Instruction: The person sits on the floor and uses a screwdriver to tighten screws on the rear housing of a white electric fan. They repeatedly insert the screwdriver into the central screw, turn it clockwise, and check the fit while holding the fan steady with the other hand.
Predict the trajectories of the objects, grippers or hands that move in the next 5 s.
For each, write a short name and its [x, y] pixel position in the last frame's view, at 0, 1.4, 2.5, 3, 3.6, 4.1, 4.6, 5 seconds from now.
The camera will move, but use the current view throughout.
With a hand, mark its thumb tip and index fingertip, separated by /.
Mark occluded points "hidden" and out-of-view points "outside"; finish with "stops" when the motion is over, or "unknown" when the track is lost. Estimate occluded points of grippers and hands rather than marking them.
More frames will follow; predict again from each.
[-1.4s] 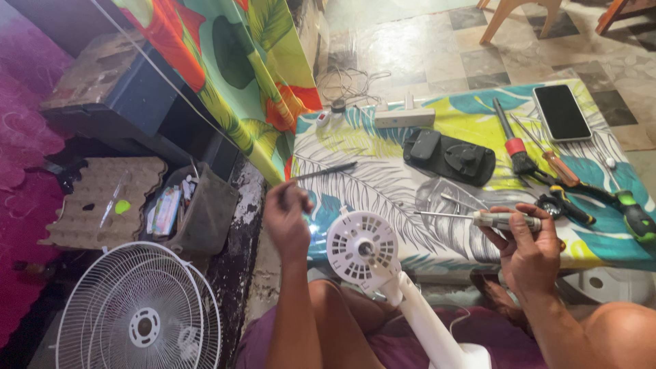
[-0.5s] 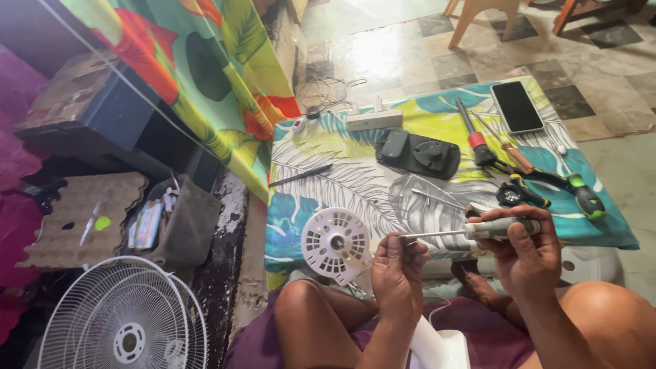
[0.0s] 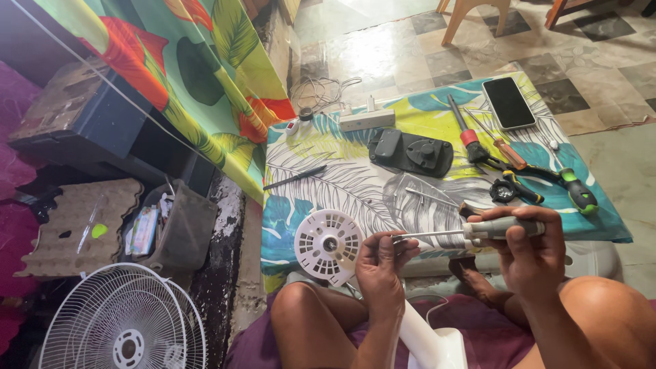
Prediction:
white electric fan body: [348, 271] [359, 283] stops
grey-handled screwdriver: [476, 231] [335, 239] [320, 242] [321, 248] [325, 246] [322, 239] [319, 238] hidden
left hand: [385, 239]/[391, 236] [309, 255]/[321, 234] [314, 249]/[317, 228] [316, 250]/[319, 229] [317, 249]/[321, 230] stops
right hand: [516, 232]/[517, 213] [336, 257]/[346, 220] [316, 265]/[323, 237] [319, 271]/[325, 246] [322, 263]/[323, 234] [323, 263]/[316, 229] [331, 260]/[329, 242] [328, 267]/[327, 243]

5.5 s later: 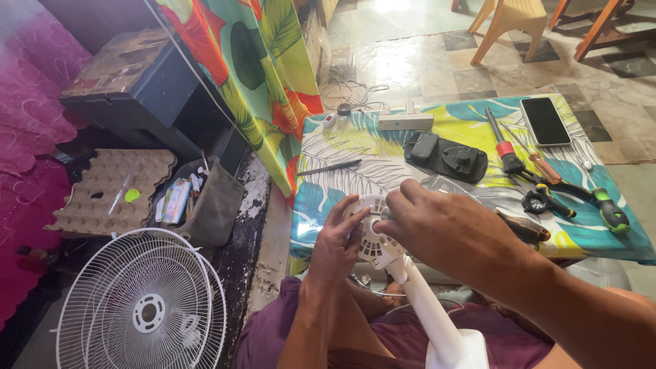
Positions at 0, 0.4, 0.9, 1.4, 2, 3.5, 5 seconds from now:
right hand: [385, 236]/[394, 218] [382, 239]/[384, 212] [388, 235]/[390, 212] [388, 233]/[387, 209] [389, 234]/[392, 208] [392, 229]/[403, 208] [385, 214]/[392, 195]

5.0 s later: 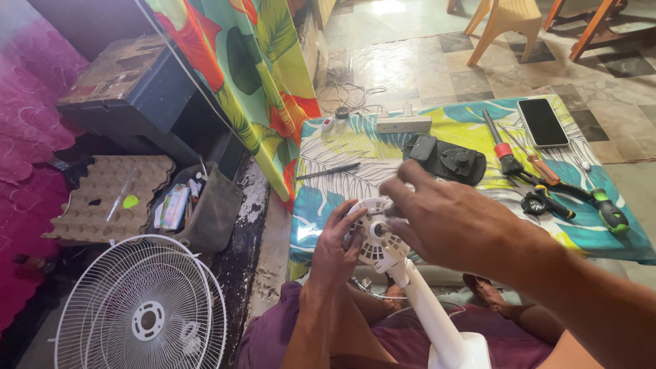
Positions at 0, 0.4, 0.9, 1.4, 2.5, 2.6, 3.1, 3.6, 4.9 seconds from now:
right hand: [384, 220]/[391, 201] [389, 213]/[402, 192] [384, 211]/[395, 192] [382, 204]/[391, 189] [388, 221]/[386, 194] [392, 215]/[403, 202] [390, 213]/[403, 205] [389, 219]/[401, 209] [391, 225]/[374, 202]

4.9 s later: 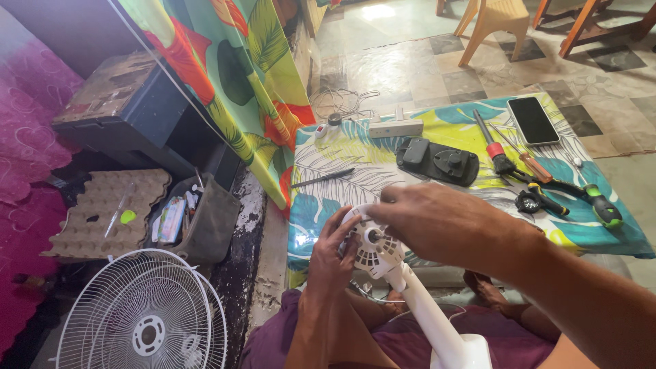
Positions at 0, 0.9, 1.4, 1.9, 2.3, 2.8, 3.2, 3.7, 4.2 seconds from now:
white electric fan body: [393, 274] [395, 273] [392, 277] [398, 273] [391, 273] [421, 276] [411, 289] [411, 295] [398, 279]
grey-handled screwdriver: hidden hidden [446, 192] [432, 216] stops
left hand: [356, 240]/[360, 214] [357, 237]/[358, 215] [369, 292]/[331, 267] [412, 270]/[400, 261] [404, 270]/[406, 258] [413, 297]/[435, 273] [373, 283]/[397, 266] [377, 285]/[415, 284] [366, 281]/[401, 278]
right hand: [379, 233]/[362, 210] [367, 225]/[377, 221] [462, 209]/[455, 186] [440, 238]/[428, 217] [436, 239]/[438, 212] [429, 270]/[435, 220] [396, 299]/[447, 241] [445, 247]/[405, 216] [421, 234]/[395, 216]

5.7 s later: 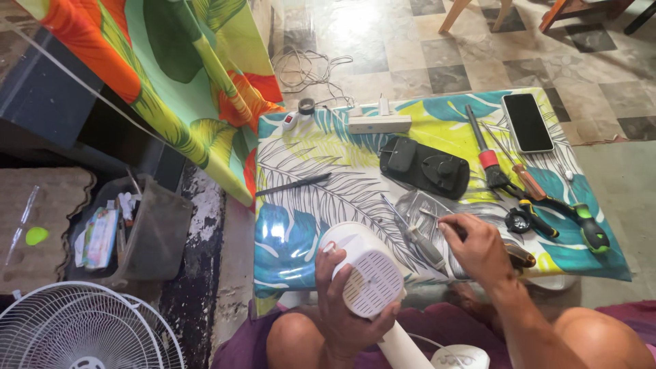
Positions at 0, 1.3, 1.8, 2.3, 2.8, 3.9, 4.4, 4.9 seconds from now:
grey-handled screwdriver: [412, 234] [412, 234] [412, 234] [470, 230] [463, 296] [444, 292] [429, 307] [435, 302]
left hand: [394, 300]/[345, 264] [401, 300]/[355, 263] [405, 300]/[364, 269] [403, 299]/[370, 269] [404, 300]/[379, 269] [407, 299]/[381, 268] stops
right hand: [440, 228]/[441, 219] [390, 301]/[382, 277] [423, 262]/[434, 243] [488, 242]/[503, 224] [499, 310]/[513, 281] [447, 323]/[464, 278] [449, 348]/[448, 315] [446, 344]/[458, 285]

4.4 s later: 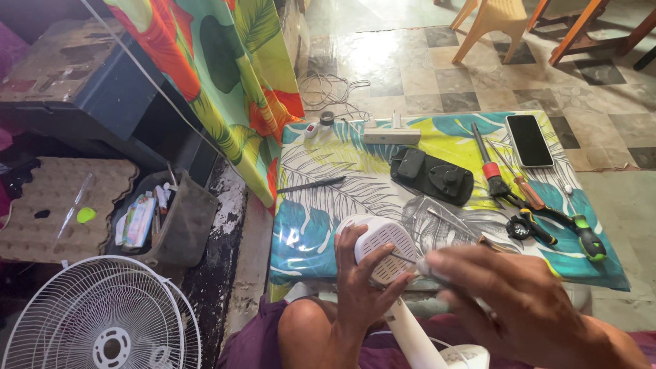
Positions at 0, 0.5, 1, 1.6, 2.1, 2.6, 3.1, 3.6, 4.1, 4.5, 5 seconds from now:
right hand: [445, 301]/[443, 264] [442, 297]/[452, 240] [427, 295]/[422, 253] [436, 332]/[415, 287] [410, 296]/[399, 254] [431, 316]/[429, 271] [456, 341]/[430, 294] [446, 282]/[469, 268] [459, 309]/[428, 269] [448, 303]/[444, 277] [447, 310]/[435, 267]

